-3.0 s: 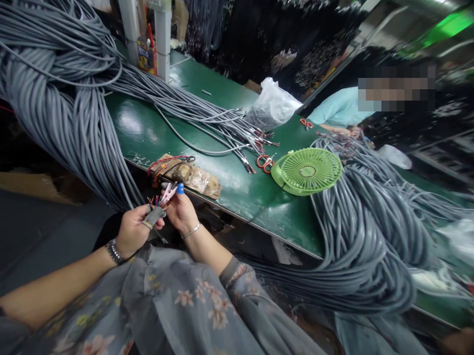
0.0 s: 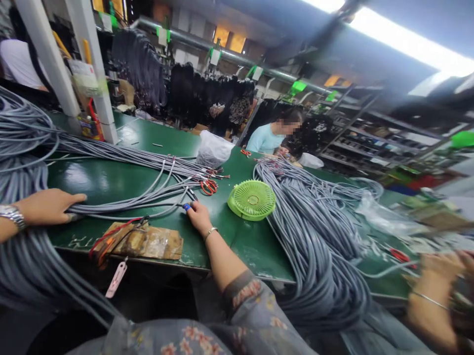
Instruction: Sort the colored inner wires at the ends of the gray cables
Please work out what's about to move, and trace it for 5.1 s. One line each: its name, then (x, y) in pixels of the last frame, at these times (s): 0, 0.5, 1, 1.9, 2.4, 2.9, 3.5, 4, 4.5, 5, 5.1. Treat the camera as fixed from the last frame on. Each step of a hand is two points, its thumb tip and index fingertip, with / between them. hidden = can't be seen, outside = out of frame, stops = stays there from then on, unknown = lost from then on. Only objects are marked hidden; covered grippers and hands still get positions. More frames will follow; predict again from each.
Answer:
bunch of gray cables with colored wire ends: (133, 197) (155, 183) (186, 236) hidden hidden hidden outside outside hidden hidden hidden
right hand: (183, 205)/(189, 213) (181, 204)/(186, 211) (181, 206)/(184, 212) (185, 207)/(187, 213) (187, 204)/(188, 209) (185, 207)/(187, 211) (172, 247)/(168, 241) (89, 353)/(82, 350) outside outside outside

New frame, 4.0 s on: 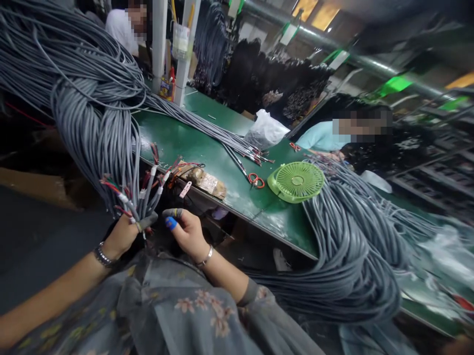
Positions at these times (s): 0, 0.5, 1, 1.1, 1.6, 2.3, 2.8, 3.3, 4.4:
bunch of gray cables with colored wire ends: (139, 209) (40, 213) (86, 212) (86, 213) (74, 221) (103, 221) (87, 221) (54, 203) (157, 208)
left hand: (161, 217)/(148, 222) (54, 199)/(75, 213) (110, 205)/(121, 203) (111, 207)/(122, 203) (92, 217)/(111, 213) (130, 226)/(129, 210) unknown
right hand: (164, 219)/(159, 218) (160, 226)/(153, 226) (136, 228)/(136, 222) (138, 226)/(140, 224) (135, 223)/(132, 220) (127, 229)/(139, 219) (136, 220)/(142, 217) (143, 230)/(138, 222) (165, 213)/(169, 215)

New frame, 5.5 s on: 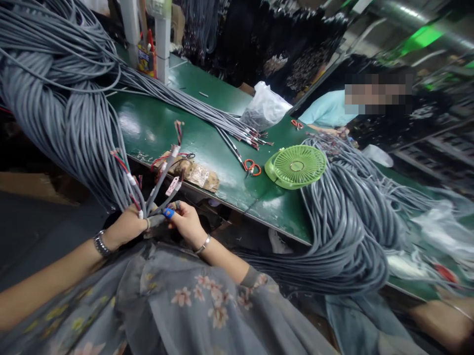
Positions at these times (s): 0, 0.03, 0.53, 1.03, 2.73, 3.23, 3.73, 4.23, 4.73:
bunch of gray cables with colored wire ends: (145, 207) (146, 207) (142, 204) (138, 207) (136, 206) (137, 209) (135, 207) (137, 201) (140, 196)
left hand: (163, 220)/(159, 224) (165, 222)/(161, 224) (165, 210)/(158, 216) (159, 213)/(155, 220) (157, 212)/(152, 224) unknown
right hand: (157, 209)/(166, 213) (158, 210)/(168, 213) (163, 204)/(170, 210) (150, 202)/(159, 206) (156, 198)/(163, 204) (155, 202)/(160, 208) (163, 200)/(165, 206) (172, 195)/(176, 199) (174, 172)/(164, 186)

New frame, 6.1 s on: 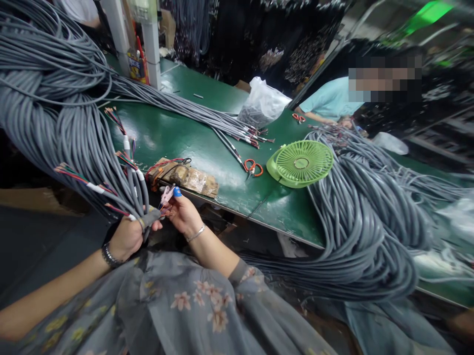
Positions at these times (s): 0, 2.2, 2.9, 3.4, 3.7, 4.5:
bunch of gray cables with colored wire ends: (139, 209) (140, 222) (143, 223) (135, 219) (134, 219) (140, 209)
left hand: (165, 212)/(155, 224) (161, 227)/(154, 235) (161, 228)/(152, 231) unknown
right hand: (169, 181)/(164, 193) (151, 221)/(158, 221) (151, 218)/(158, 219) (148, 217)/(157, 217) (147, 214)/(158, 217) (171, 181)/(162, 193)

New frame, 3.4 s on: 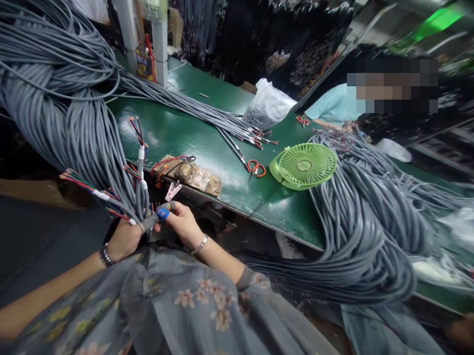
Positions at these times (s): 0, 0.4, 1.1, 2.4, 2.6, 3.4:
bunch of gray cables with colored wire ends: (139, 213) (139, 213) (145, 204) (145, 206) (148, 207) (140, 208)
right hand: (152, 212)/(161, 213) (152, 209)/(162, 212) (175, 178)/(166, 190) (171, 180)/(170, 190) (171, 181)/(169, 188) (174, 177)/(167, 188)

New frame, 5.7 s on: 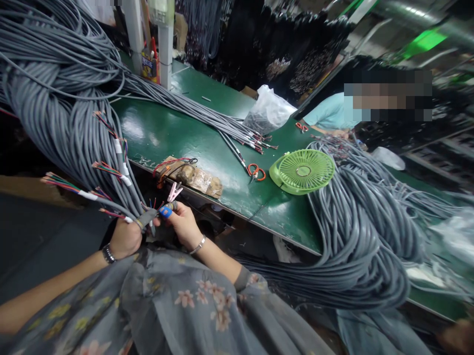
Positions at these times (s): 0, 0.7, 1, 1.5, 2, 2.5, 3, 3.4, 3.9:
bunch of gray cables with colored wire ends: (135, 213) (138, 213) (135, 212) (143, 206) (145, 205) (138, 208) stops
left hand: (159, 212)/(149, 222) (161, 212)/(149, 220) (159, 210)/(147, 218) (167, 209)/(159, 212) (168, 210)/(161, 212) (163, 210)/(155, 213) (165, 205)/(154, 205) (163, 208)/(154, 209) (163, 203)/(152, 204)
right hand: (157, 208)/(165, 212) (156, 207)/(162, 209) (157, 209)/(163, 212) (180, 179)/(171, 194) (178, 174)/(169, 187) (180, 175)/(168, 186) (178, 177)/(167, 189) stops

